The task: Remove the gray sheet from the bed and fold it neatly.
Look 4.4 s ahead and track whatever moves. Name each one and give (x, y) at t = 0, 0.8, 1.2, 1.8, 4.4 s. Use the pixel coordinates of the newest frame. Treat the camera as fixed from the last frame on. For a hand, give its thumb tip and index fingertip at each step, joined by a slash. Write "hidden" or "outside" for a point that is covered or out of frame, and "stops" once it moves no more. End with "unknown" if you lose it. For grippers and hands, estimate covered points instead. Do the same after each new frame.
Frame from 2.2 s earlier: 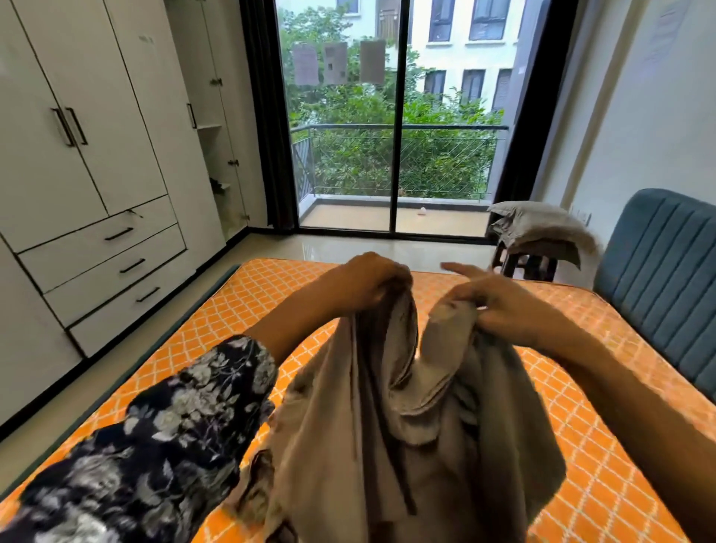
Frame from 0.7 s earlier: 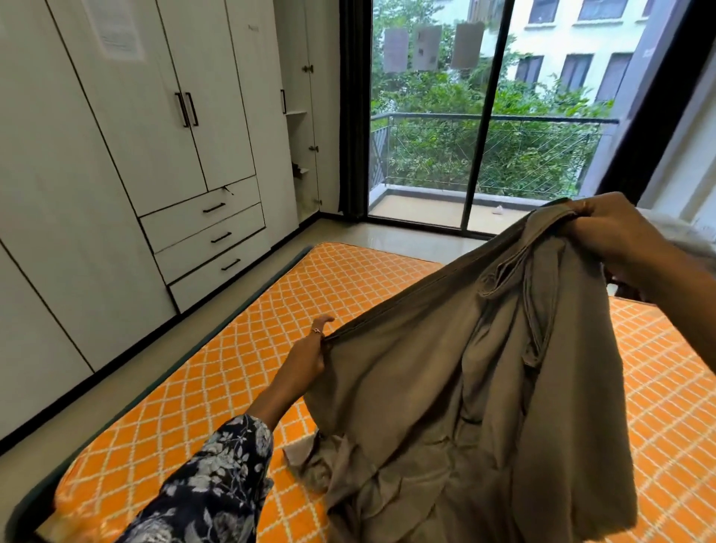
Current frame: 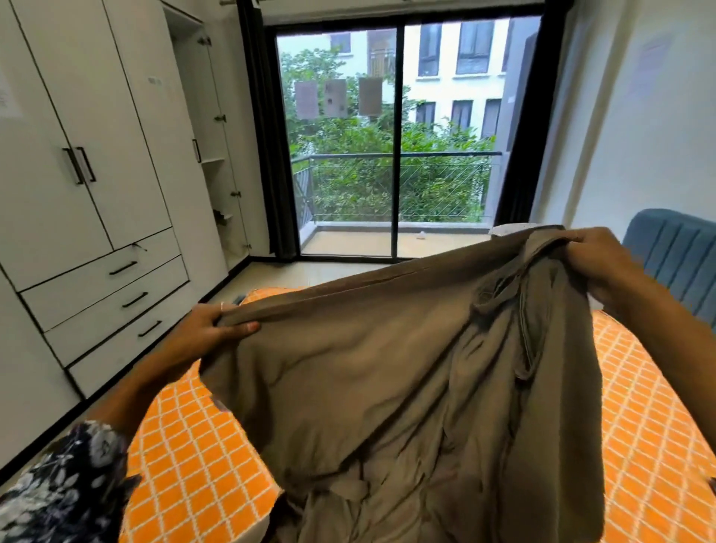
gray-brown bed sheet: (431, 386) (438, 414) (439, 492) (436, 493) (381, 433)
left hand: (265, 331)/(263, 330) (346, 292)/(345, 298) (438, 446)/(430, 446) (432, 480)/(439, 501) (223, 297)/(274, 292)
right hand: (545, 253)/(530, 241) (604, 304)/(612, 323) (491, 447)/(480, 436) (454, 487)/(443, 471) (462, 360)/(457, 355)

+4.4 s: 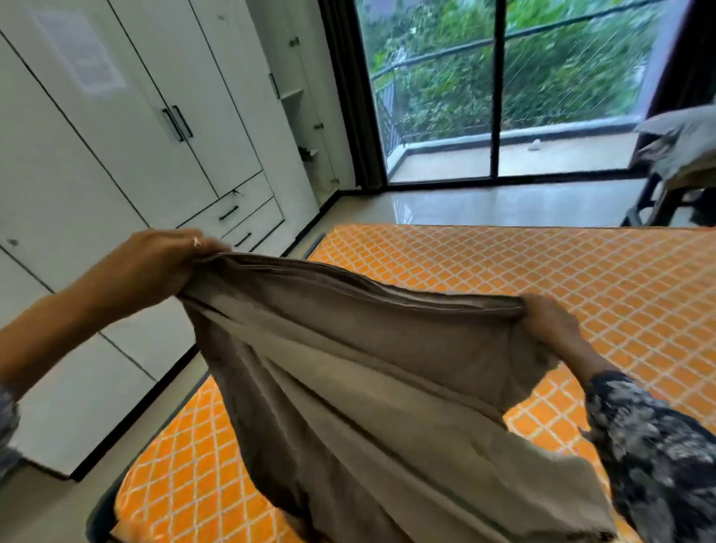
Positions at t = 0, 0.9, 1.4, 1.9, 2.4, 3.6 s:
gray-brown bed sheet: (386, 397) (410, 352) (400, 66) outside outside (387, 3)
left hand: (196, 263)/(244, 256) (291, 248)/(291, 244) outside outside outside outside
right hand: (520, 317)/(515, 311) (643, 310)/(648, 312) outside unknown

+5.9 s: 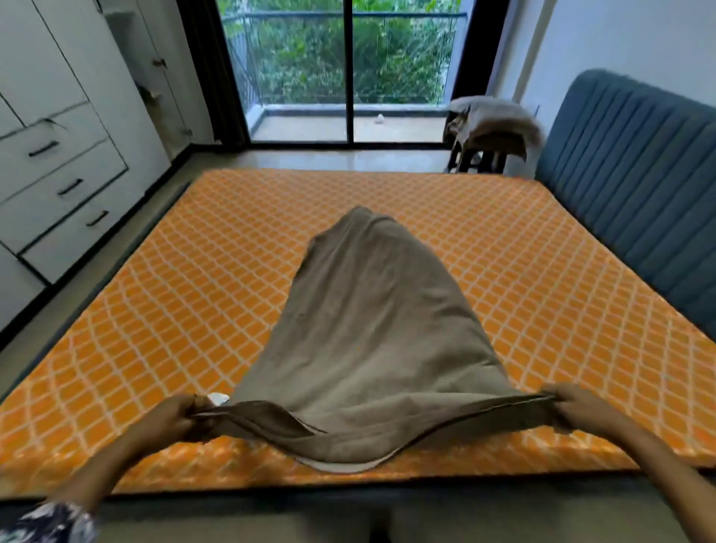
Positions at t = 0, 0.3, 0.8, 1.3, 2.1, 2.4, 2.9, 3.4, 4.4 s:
gray-brown bed sheet: (371, 347) (372, 391) (380, 355) (377, 309) (378, 292) (381, 271) (383, 354) (380, 331) (375, 360)
left hand: (197, 424)/(197, 422) (198, 515)/(211, 512) (271, 397)/(264, 393) (308, 294)/(289, 298) (346, 257)/(342, 263) (336, 255)/(336, 252) (315, 326)/(315, 332) (375, 307)/(377, 301) (361, 361)/(357, 363)
right hand: (570, 414)/(561, 420) (555, 514)/(549, 525) (474, 394)/(478, 398) (437, 282)/(441, 285) (403, 250)/(402, 257) (424, 238)/(420, 233) (455, 349)/(456, 348) (408, 308)/(406, 310) (394, 351)/(399, 350)

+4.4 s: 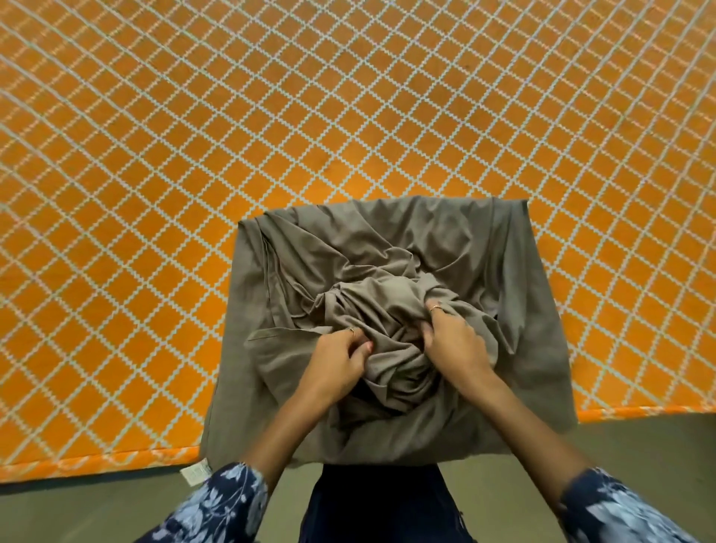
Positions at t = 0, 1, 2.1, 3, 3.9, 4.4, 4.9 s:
gray-brown bed sheet: (389, 336) (391, 317) (383, 303) (393, 296) (400, 278) (405, 290) (404, 275)
left hand: (367, 343)/(362, 358) (395, 256)/(381, 248) (315, 220)/(309, 188) (355, 198)/(339, 178) (330, 103)/(331, 107) (382, 234)/(397, 205) (362, 248)/(366, 250)
right hand: (421, 316)/(427, 303) (429, 262)/(425, 254) (391, 234)/(401, 217) (443, 209)/(436, 200) (437, 345)/(430, 332) (419, 236)/(403, 205) (440, 159)/(434, 157)

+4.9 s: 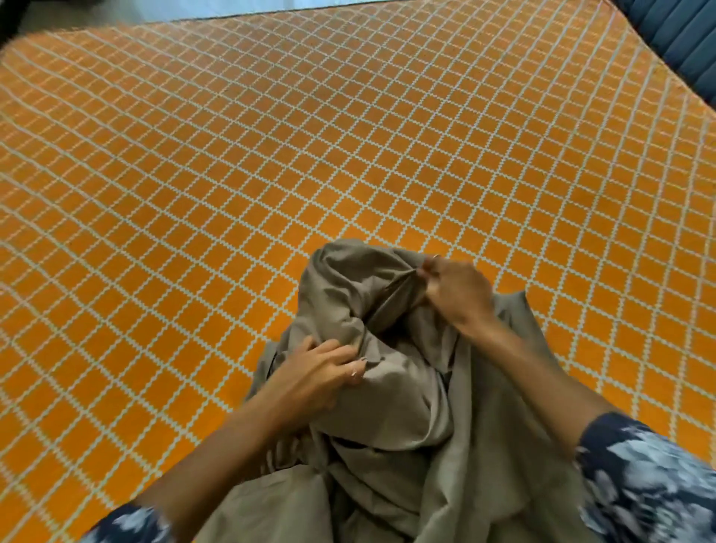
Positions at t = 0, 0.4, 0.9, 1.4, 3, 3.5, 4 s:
gray-brown bed sheet: (403, 409) (408, 405) (411, 445) (408, 472) (425, 542) outside hidden
left hand: (349, 384)/(355, 384) (324, 398)/(319, 400) (338, 362)/(331, 362) (292, 305)/(278, 286) (238, 529)/(252, 496) unknown
right hand: (424, 268)/(418, 265) (462, 261)/(462, 248) (429, 390)/(408, 365) (458, 414)/(433, 368) (637, 477)/(615, 463) unknown

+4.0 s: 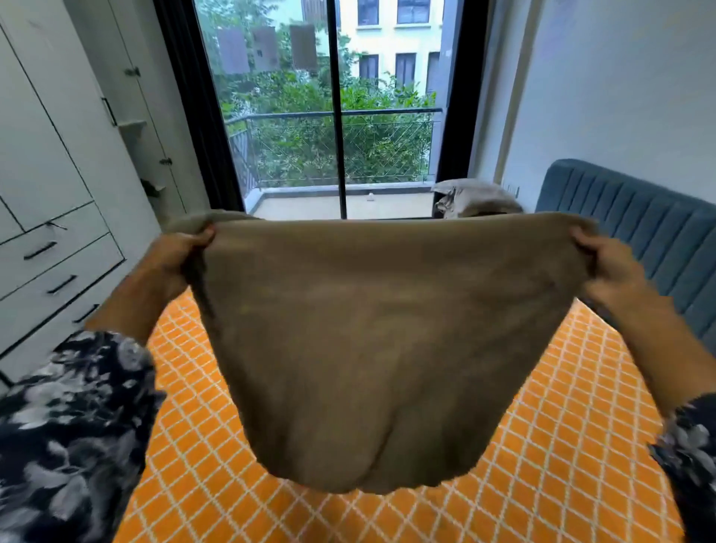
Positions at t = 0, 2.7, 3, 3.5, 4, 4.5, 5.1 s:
gray-brown bed sheet: (380, 341) (384, 464) (384, 455) (381, 406) (376, 412) (376, 412) (371, 419)
left hand: (222, 238)/(238, 237) outside/(246, 526) (263, 512)/(257, 491) (292, 347)/(279, 343) (376, 406)/(372, 391) (376, 417)/(372, 406) (381, 436)/(382, 454)
right hand: (565, 233)/(560, 234) (522, 508)/(528, 506) (537, 513)/(549, 520) (482, 352)/(481, 351) (386, 411)/(391, 392) (383, 421)/(385, 412) (367, 403)/(372, 386)

